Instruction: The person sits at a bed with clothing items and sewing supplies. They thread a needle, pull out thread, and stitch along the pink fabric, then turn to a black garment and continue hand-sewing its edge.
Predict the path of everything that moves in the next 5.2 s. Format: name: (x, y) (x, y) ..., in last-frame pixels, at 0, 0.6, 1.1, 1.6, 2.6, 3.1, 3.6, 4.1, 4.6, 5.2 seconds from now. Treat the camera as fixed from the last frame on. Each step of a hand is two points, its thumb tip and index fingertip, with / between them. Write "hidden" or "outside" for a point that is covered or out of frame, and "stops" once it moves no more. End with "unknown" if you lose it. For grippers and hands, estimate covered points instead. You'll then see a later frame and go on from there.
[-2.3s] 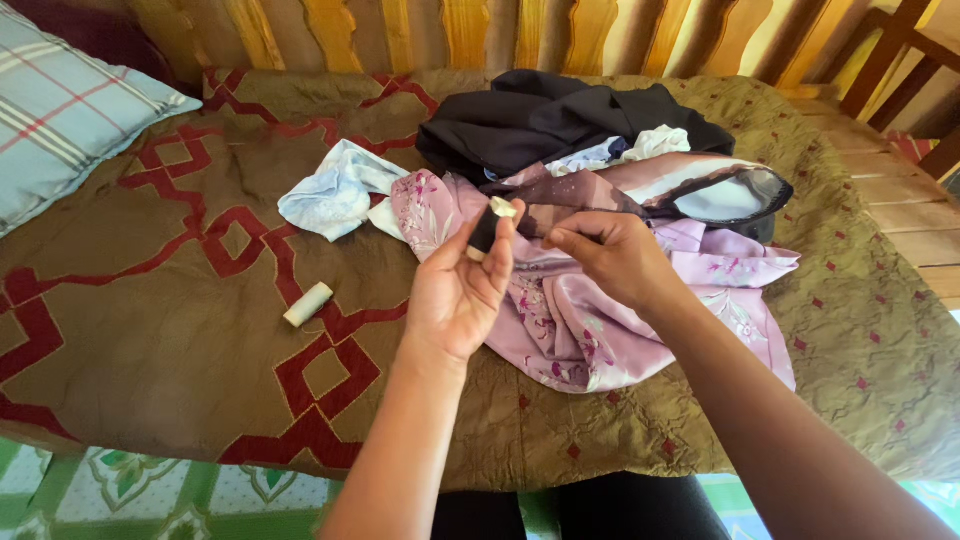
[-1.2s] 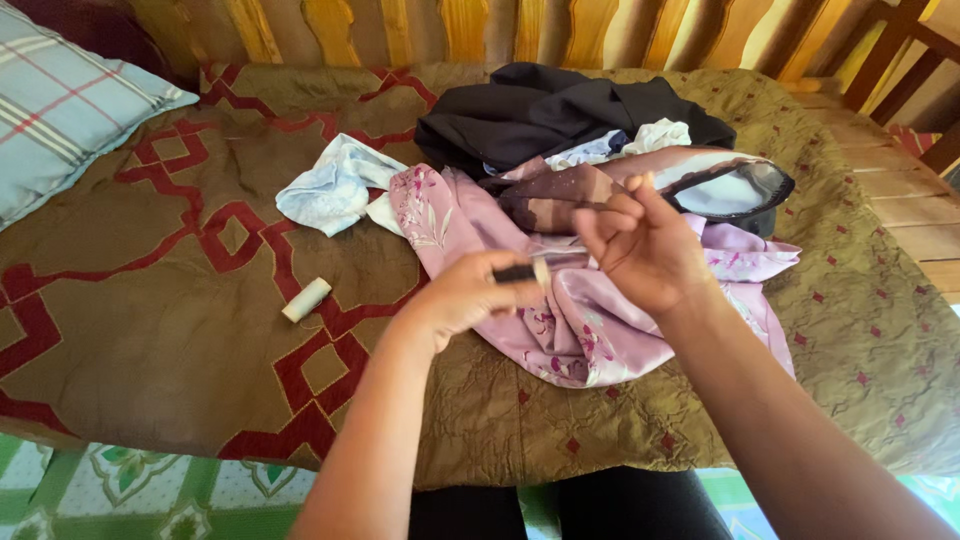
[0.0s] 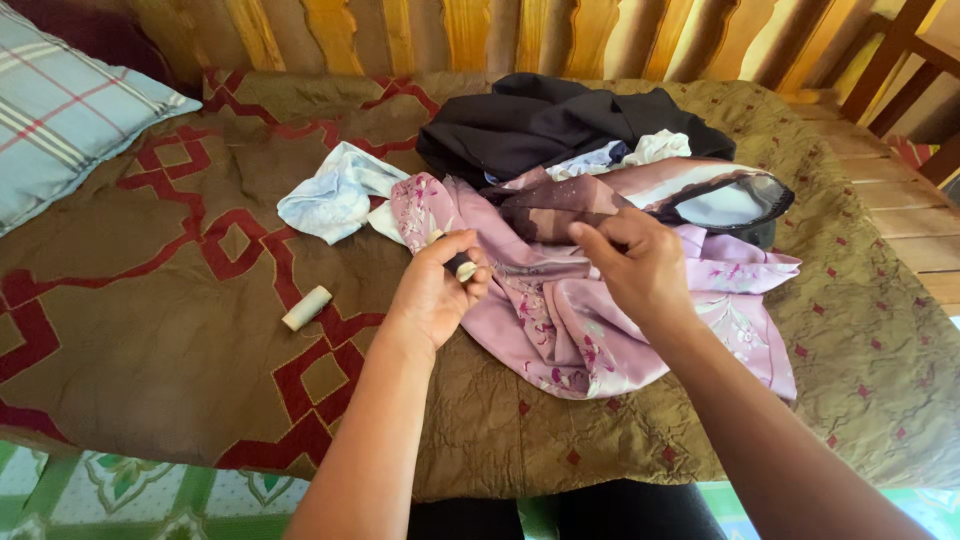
black thread spool: (456, 261) (491, 272) (474, 254) (470, 254) (523, 288) (385, 227) (342, 249) (288, 275) stops
length of black thread: hidden hidden hidden hidden (544, 289) (558, 259) (580, 224) (594, 226) (578, 208) (593, 211)
left hand: (470, 232)/(465, 242) (504, 239)/(506, 261) (435, 223)/(470, 242) (505, 244)/(500, 267) (544, 289)/(528, 298) (407, 244)/(383, 239) (337, 248)/(297, 218) (583, 239)/(571, 235) (504, 202)/(511, 206) (553, 215)/(559, 220)
right hand: (577, 231)/(597, 251) (603, 205)/(587, 225) (607, 209)/(604, 246) (573, 240)/(568, 257) (541, 280)/(571, 296) (560, 261)/(582, 275) (576, 216)/(592, 275) (617, 168)/(596, 247) (641, 188)/(619, 203) (646, 175)/(625, 186)

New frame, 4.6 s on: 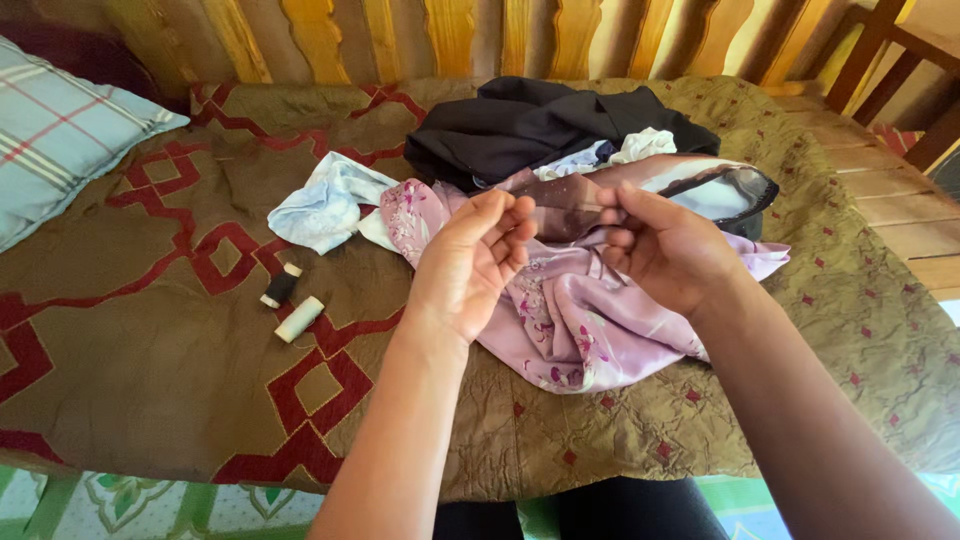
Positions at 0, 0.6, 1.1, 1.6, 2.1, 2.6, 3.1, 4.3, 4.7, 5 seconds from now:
length of black thread: (567, 207) (582, 209) (605, 216) (592, 209) (527, 251) (569, 238) (577, 197) (588, 249) (565, 242) (577, 243)
left hand: (493, 203)/(500, 207) (543, 215)/(549, 220) (596, 221)/(599, 226) (563, 214)/(566, 218) (455, 201)/(455, 211) (381, 203)/(387, 209) (361, 196)/(367, 201) (386, 254)/(379, 275) (336, 240)/(333, 261) (353, 240)/(358, 245)
right hand: (629, 185)/(608, 200) (633, 172)/(613, 184) (637, 166)/(613, 179) (642, 175)/(618, 183) (620, 283)/(600, 290) (754, 263)/(729, 264) (778, 191)/(783, 196) (802, 237)/(811, 241) (808, 242)/(816, 246) (817, 245)/(824, 249)

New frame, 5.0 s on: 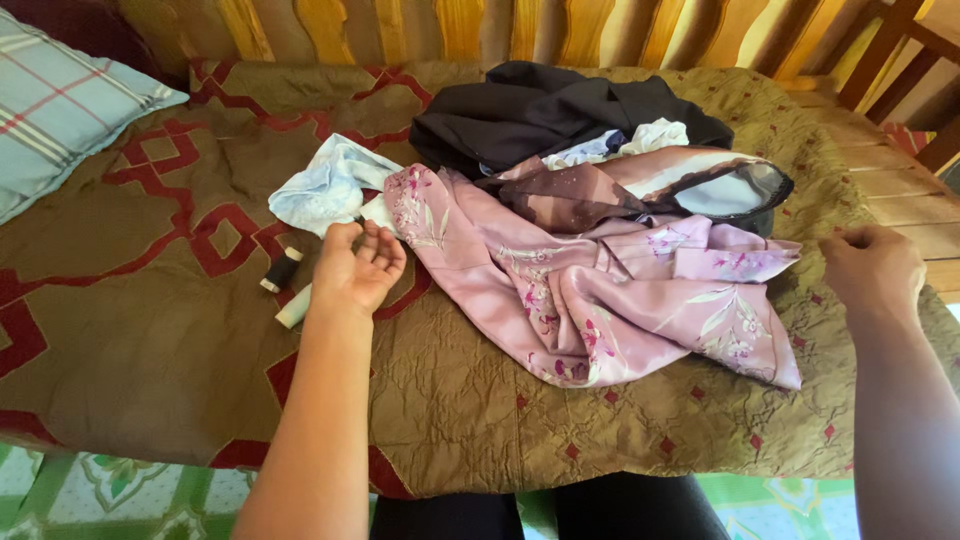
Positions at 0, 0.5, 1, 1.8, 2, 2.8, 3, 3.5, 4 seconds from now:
length of black thread: (585, 235) (581, 240) (564, 233) (575, 231) (568, 238) (581, 244) (593, 245) (581, 248) (579, 254)
left hand: (358, 227)/(362, 232) (344, 228)/(341, 235) (291, 208)/(290, 209) (492, 246)/(487, 244) (557, 238)/(560, 236) (548, 229)/(526, 200) (588, 256)/(577, 235) (568, 259)/(564, 250) (557, 246)/(557, 242)
right hand: (830, 244)/(836, 248) (836, 248)/(844, 253) (845, 253)/(852, 258) (676, 229)/(677, 212) (586, 258)/(581, 239) (601, 252)/(594, 247) stops

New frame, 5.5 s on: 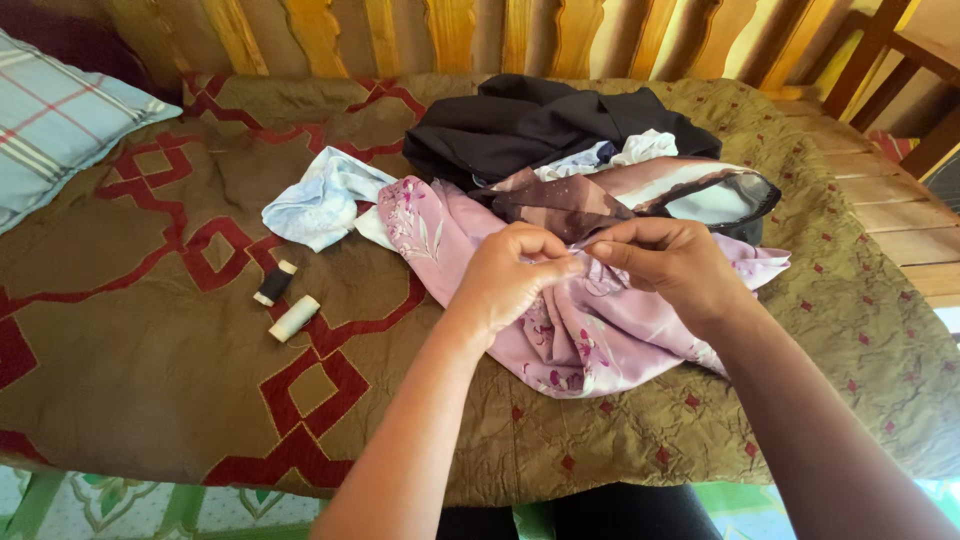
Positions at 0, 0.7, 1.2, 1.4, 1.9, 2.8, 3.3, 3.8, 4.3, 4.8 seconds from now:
length of black thread: (579, 255) (586, 256) (587, 264) (588, 269) (576, 279) (595, 195) (578, 225) (594, 178) (535, 232) (533, 230)
sewing needle: (576, 247) (490, 230) (440, 227) (434, 236) hidden hidden hidden hidden hidden hidden
left hand: (579, 269)/(568, 270) (463, 224)/(459, 229) (423, 227)/(426, 237) (421, 237)/(421, 247) (475, 256)/(472, 265) (389, 203)/(369, 217) (314, 213)/(311, 230) (378, 166)/(370, 189) (525, 176)/(528, 180) (529, 187)/(535, 191)
right hand: (603, 249)/(596, 251) (633, 254)/(627, 255) (646, 270)/(641, 270) (643, 284)/(636, 281) (645, 308)/(640, 301) (804, 188)/(800, 190) (839, 231)/(840, 240) (807, 199)/(815, 194) (537, 263)/(512, 270) (551, 270)/(525, 228)

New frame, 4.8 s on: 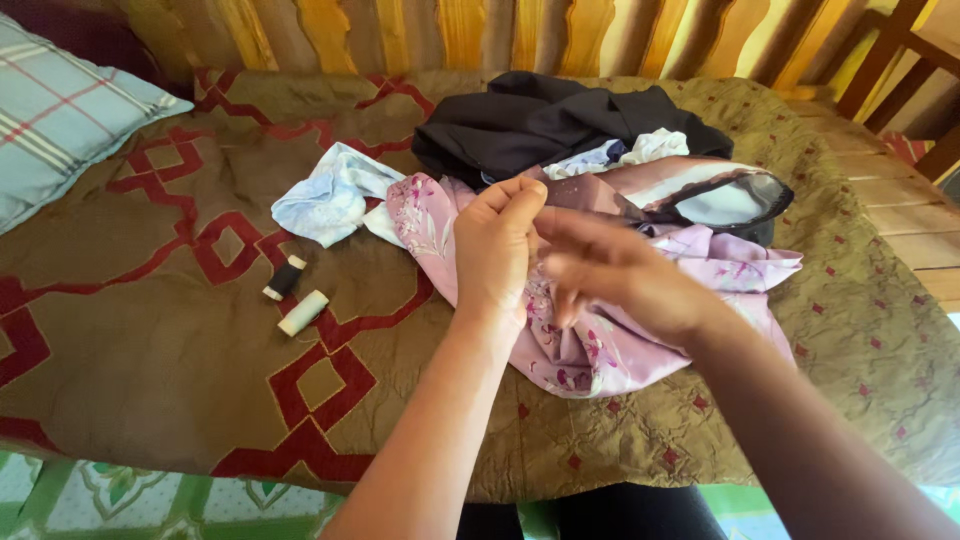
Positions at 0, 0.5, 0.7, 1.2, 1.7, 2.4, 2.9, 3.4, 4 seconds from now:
length of black thread: (540, 229) (520, 250) (527, 264) (558, 284) (553, 273) (555, 264) (570, 259) (580, 228) (600, 221)
left hand: (537, 186)/(543, 190) (468, 211)/(467, 211) (473, 268)/(476, 276) (562, 270)/(564, 271) (556, 244)/(568, 254) (562, 209)/(571, 220) (584, 193)/(595, 211) (577, 199)/(582, 212) (593, 210)/(588, 219)
right hand: (558, 269)/(532, 227) (562, 265)/(555, 291) (575, 253)/(563, 277) (546, 303)/(539, 300) (551, 297)/(551, 295) (552, 290)/(550, 283) (552, 293)/(551, 285) (586, 276)/(586, 244) (610, 224)/(612, 213)

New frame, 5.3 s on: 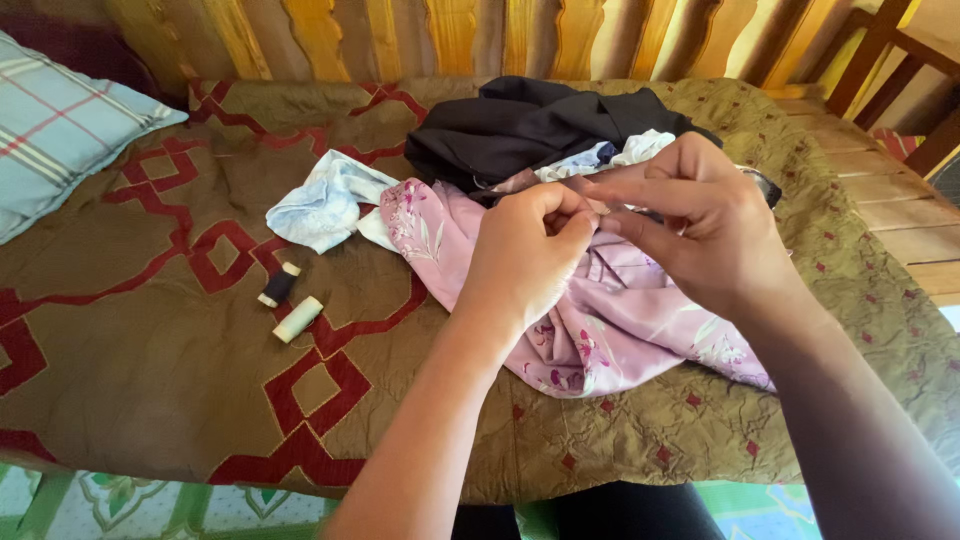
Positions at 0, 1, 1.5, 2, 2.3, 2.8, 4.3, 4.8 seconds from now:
length of black thread: (597, 218) (592, 229) (587, 235) (590, 231) (575, 230) (579, 230) (582, 236) (583, 244)
left hand: (595, 216)/(590, 224) (587, 230)/(584, 228) (580, 229)/(576, 229) (555, 222)/(549, 227) (568, 222)/(563, 229) (567, 219)/(560, 225) (574, 221)/(570, 226) (550, 230)/(551, 237)
right hand: (607, 229)/(591, 183) (596, 240)/(595, 216) (590, 241)/(626, 238) (599, 244)/(647, 225) (586, 244)/(583, 222) (603, 237)/(599, 230) (595, 247)/(589, 238) (640, 235)/(628, 253)

